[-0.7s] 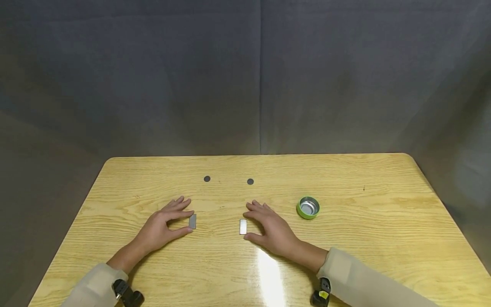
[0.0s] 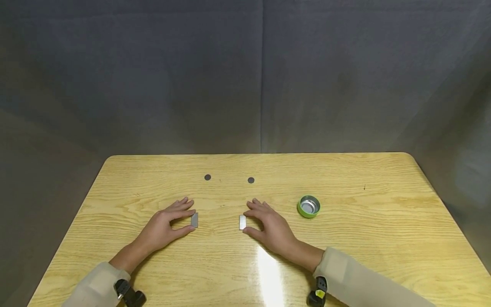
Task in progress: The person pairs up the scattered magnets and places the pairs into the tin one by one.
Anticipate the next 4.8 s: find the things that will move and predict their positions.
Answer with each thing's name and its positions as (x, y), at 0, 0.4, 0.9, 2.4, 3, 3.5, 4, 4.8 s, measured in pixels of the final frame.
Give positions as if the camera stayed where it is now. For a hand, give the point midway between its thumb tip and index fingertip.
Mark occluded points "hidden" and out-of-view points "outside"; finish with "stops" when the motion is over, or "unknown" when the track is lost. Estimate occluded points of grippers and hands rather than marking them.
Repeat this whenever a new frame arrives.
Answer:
rectangular silver magnet: (195, 220) (197, 220) (199, 220) (208, 219) (215, 218) (218, 217) stops
rectangular silver magnet: (242, 223) (241, 222) (240, 220) (237, 218) (233, 217) (230, 216) stops
left hand: (199, 215) (201, 216) (204, 216) (213, 215) (219, 214) (223, 213) stops
right hand: (245, 218) (244, 218) (244, 217) (240, 214) (236, 214) (233, 213) stops

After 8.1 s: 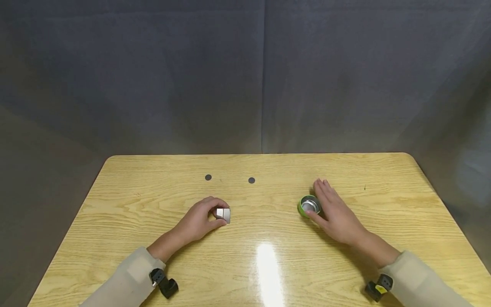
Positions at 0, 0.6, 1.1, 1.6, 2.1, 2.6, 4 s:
rectangular silver magnet: (219, 214) (219, 213) (220, 213) (222, 209) (230, 207) (243, 201) (276, 195)
rectangular silver magnet: (226, 216) (226, 216) (227, 213) (228, 209) (237, 206) (250, 200) (283, 194)
left hand: (230, 212) (228, 209) (228, 206) (229, 202) (238, 199) (250, 194) (281, 188)

